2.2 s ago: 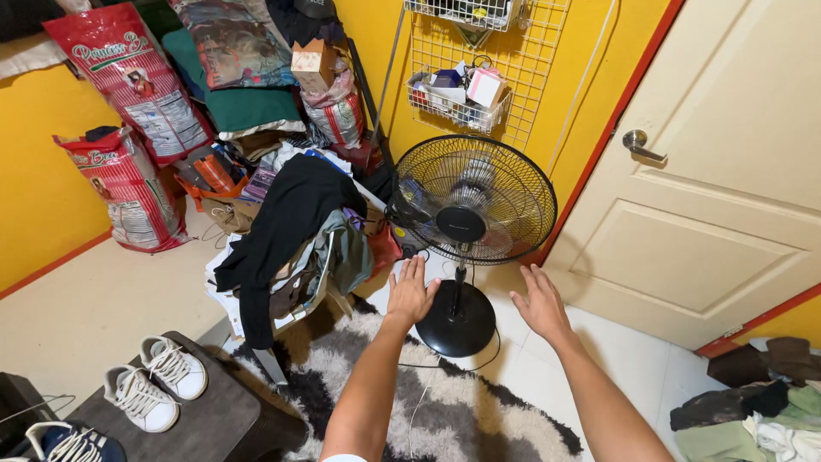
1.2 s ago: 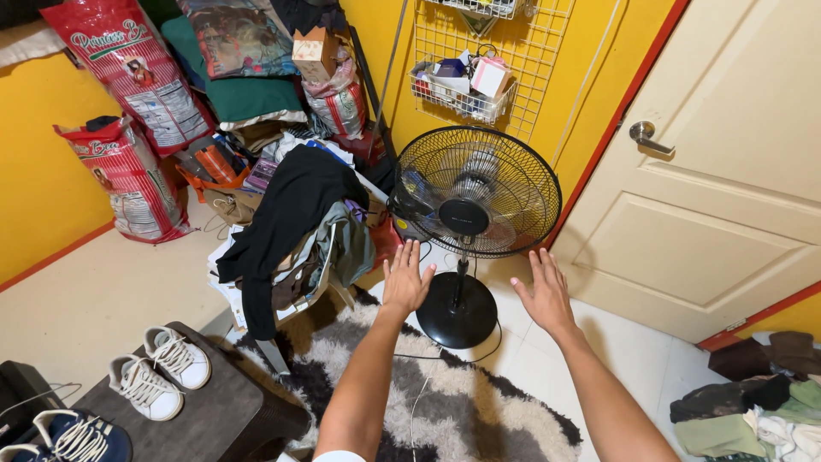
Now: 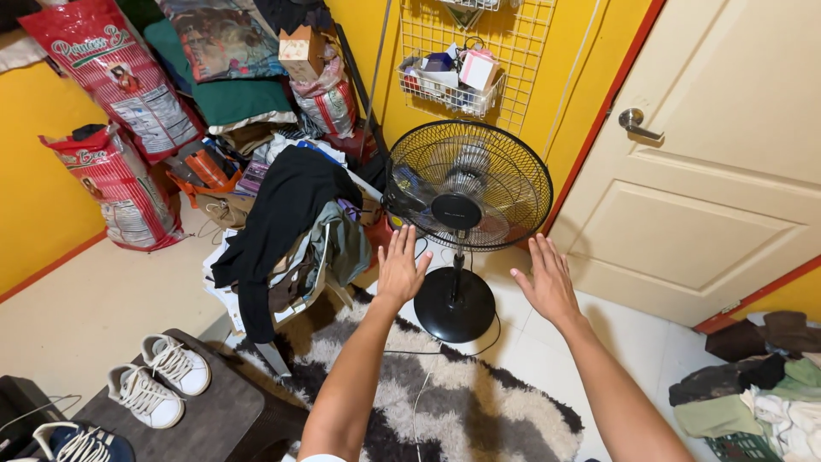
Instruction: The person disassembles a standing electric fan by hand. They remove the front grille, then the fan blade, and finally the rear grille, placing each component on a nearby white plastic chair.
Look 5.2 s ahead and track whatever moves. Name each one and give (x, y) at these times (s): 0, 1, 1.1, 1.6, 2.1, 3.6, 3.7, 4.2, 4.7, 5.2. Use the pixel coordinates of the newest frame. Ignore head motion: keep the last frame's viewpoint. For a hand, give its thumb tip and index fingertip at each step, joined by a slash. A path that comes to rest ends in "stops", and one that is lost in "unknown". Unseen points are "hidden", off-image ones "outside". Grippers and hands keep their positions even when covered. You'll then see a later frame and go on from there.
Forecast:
black standing electric fan: (459, 213) (459, 213) (459, 213) (484, 200) (485, 190) (489, 190) (489, 192) (488, 194) stops
left hand: (430, 253)/(409, 226) (436, 247)/(420, 221) (432, 240)/(419, 217) (411, 178)/(407, 170) (425, 125)/(414, 116) (487, 201)/(442, 195) (486, 206)/(444, 208) (487, 207)/(440, 202) (474, 192)/(446, 187) (477, 203)/(449, 208)
right hand: (514, 270)/(535, 238) (505, 265)/(531, 230) (509, 261)/(529, 230) (558, 203)/(569, 186) (543, 155)/(551, 139) (549, 201)/(569, 161) (551, 200)/(566, 166) (557, 207)/(566, 169) (544, 154)/(539, 145) (511, 152)/(511, 129)

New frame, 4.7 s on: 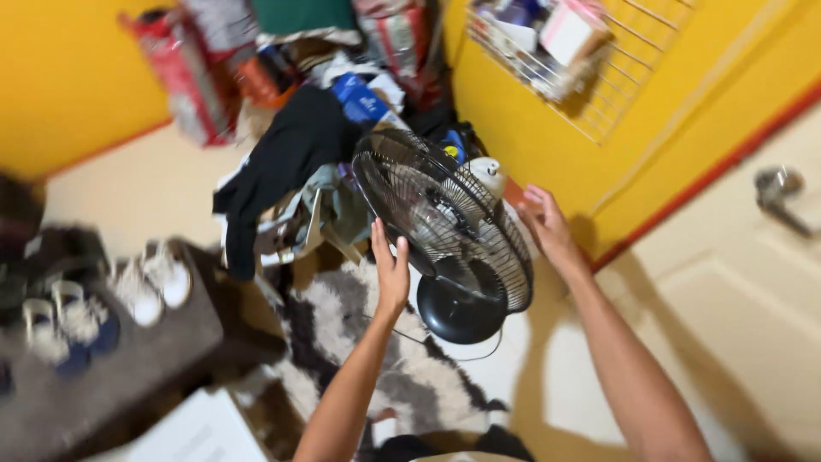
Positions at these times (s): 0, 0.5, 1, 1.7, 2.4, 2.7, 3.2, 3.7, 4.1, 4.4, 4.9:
black standing electric fan: (446, 234) (450, 239) (454, 230) (461, 233) (417, 237) (411, 237) (421, 231) (458, 224) (458, 227) (476, 223) (494, 231)
left hand: (402, 238)/(378, 218) (401, 252)/(377, 244) (425, 245)/(390, 239) (432, 276)/(405, 265) (473, 242)/(448, 244) (468, 243)/(443, 245) (486, 245)/(468, 242) (489, 247)/(481, 240) (450, 283)/(429, 275) (450, 291)/(442, 280) (443, 283)/(438, 268)
right hand: (521, 209)/(531, 190) (481, 192)/(502, 157) (473, 198)/(484, 152) (489, 211)/(478, 195) (460, 238)/(458, 215) (456, 235)/(453, 214) (462, 220)/(452, 207) (483, 210)/(476, 201) (528, 244)/(527, 236) (556, 265)/(560, 261) (581, 273)/(586, 250)

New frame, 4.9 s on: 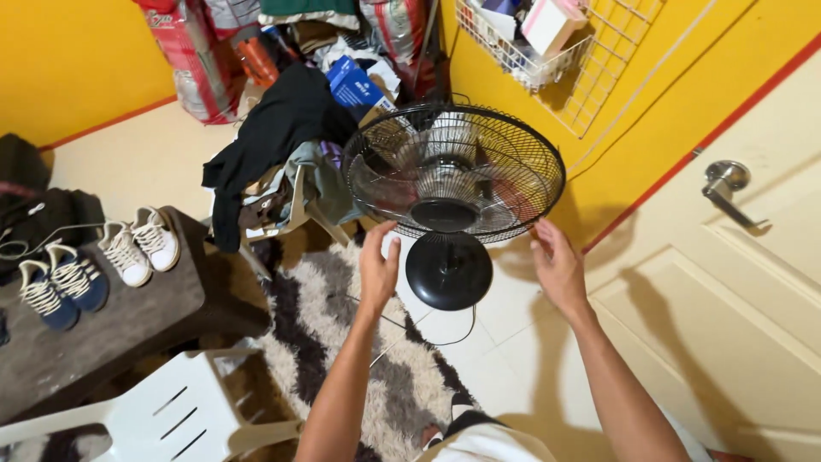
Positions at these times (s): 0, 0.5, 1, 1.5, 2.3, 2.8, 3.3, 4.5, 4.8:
black standing electric fan: (452, 193) (437, 185) (412, 174) (411, 179) (414, 175) (442, 184) (459, 174) stops
left hand: (394, 240)/(391, 225) (358, 176)/(353, 160) (338, 118)/(344, 105) (340, 117)/(349, 111) (324, 137)/(327, 126) (445, 107)/(437, 79) (455, 103)/(444, 87) (449, 101)/(437, 97) (451, 103)/(438, 96)
right hand: (534, 243)/(543, 220) (506, 174)/(508, 158) (474, 118)/(500, 98) (480, 119)/(490, 112) (536, 122)/(535, 113) (550, 136)/(541, 144) (552, 123)/(547, 142) (556, 138)/(540, 135) (549, 127)/(558, 111)

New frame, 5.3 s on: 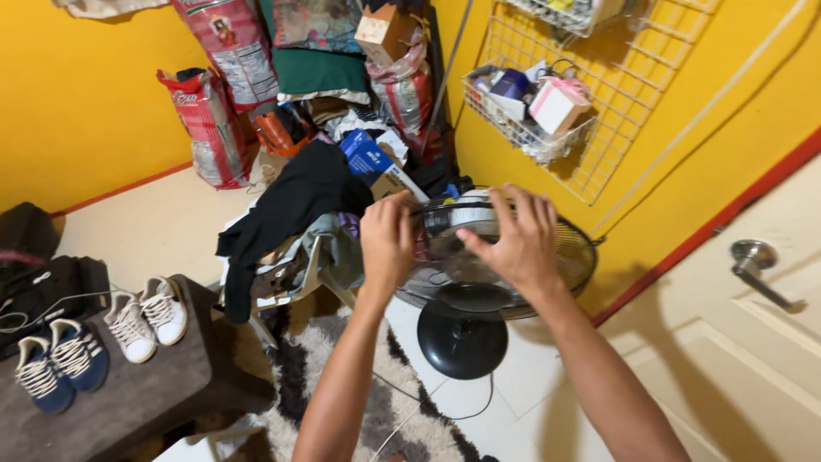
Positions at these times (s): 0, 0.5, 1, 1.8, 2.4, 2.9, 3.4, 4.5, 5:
black standing electric fan: (481, 269) (457, 271) (451, 270) (447, 271) (445, 275) (463, 274) (499, 269) (510, 270) (492, 273)
left hand: (403, 211)/(403, 196) (365, 245)/(371, 241) (382, 235)/(376, 244) (378, 224)/(367, 234) (412, 233)/(400, 201) (450, 221)/(428, 200) (454, 214)/(434, 197) stops
right hand: (460, 232)/(492, 192) (461, 212)/(497, 202) (466, 207)/(495, 202) (460, 205)/(489, 197) (464, 204)/(487, 201) (492, 209)/(498, 193) (603, 275)/(601, 270) (570, 302)/(571, 298) (571, 303)/(562, 289)

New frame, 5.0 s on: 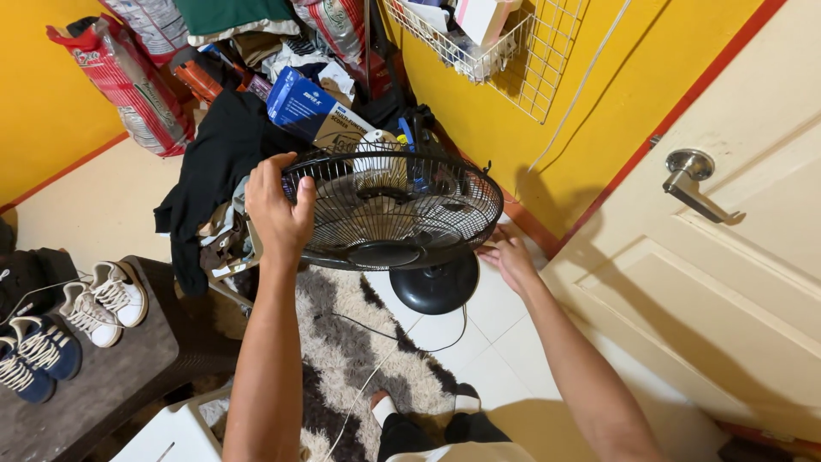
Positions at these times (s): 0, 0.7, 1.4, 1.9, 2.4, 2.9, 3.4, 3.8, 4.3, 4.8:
black standing electric fan: (398, 226) (364, 241) (338, 235) (381, 223) (382, 221) (381, 222) (329, 233) (329, 236) (381, 222) (388, 221)
left hand: (308, 174)/(292, 160) (316, 190)/(294, 172) (282, 240)/(286, 239) (332, 250)/(342, 254) (339, 250)/(341, 250) (331, 254)/(334, 253) (281, 240)/(289, 228) (310, 239)/(243, 207) (317, 233)/(261, 210) (319, 228)/(264, 210)
right hand: (498, 238)/(491, 224) (350, 223)/(356, 157) (354, 181)/(384, 148) (358, 160)/(382, 145) (350, 163)/(379, 148) (351, 161)/(380, 149) (348, 165)/(373, 148) (338, 169)/(368, 138) (496, 194)/(532, 169) (474, 213)/(514, 174)

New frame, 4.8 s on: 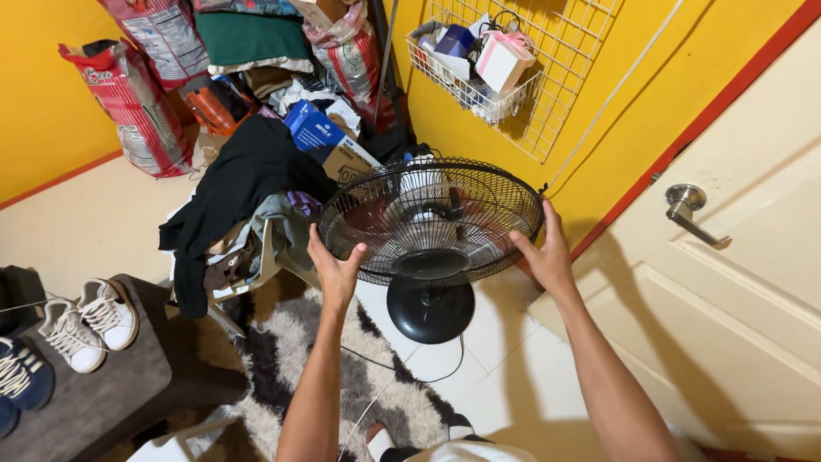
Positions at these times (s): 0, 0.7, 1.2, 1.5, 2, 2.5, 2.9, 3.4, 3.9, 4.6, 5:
black standing electric fan: (431, 237) (432, 239) (432, 240) (421, 242) (405, 248) (412, 246) (404, 245) (427, 240) (389, 240) (399, 243) (409, 238)
left hand: (366, 242)/(311, 224) (366, 247)/(309, 231) (361, 244)/(309, 233) (366, 251)/(315, 237) (320, 249)/(316, 240) (314, 237)/(323, 234) (346, 277)/(354, 276) (358, 279)/(364, 275) (353, 276)/(354, 274) (378, 216)/(339, 181) (378, 211)/(344, 186)
right hand: (512, 233)/(546, 199) (541, 191)/(542, 195) (522, 189)/(545, 174) (403, 219)/(434, 164) (401, 202)/(442, 172) (404, 202)/(441, 171) (416, 204)/(451, 173) (408, 199)/(444, 170) (403, 202)/(439, 172) (388, 200)/(428, 170) (405, 199)/(434, 162)

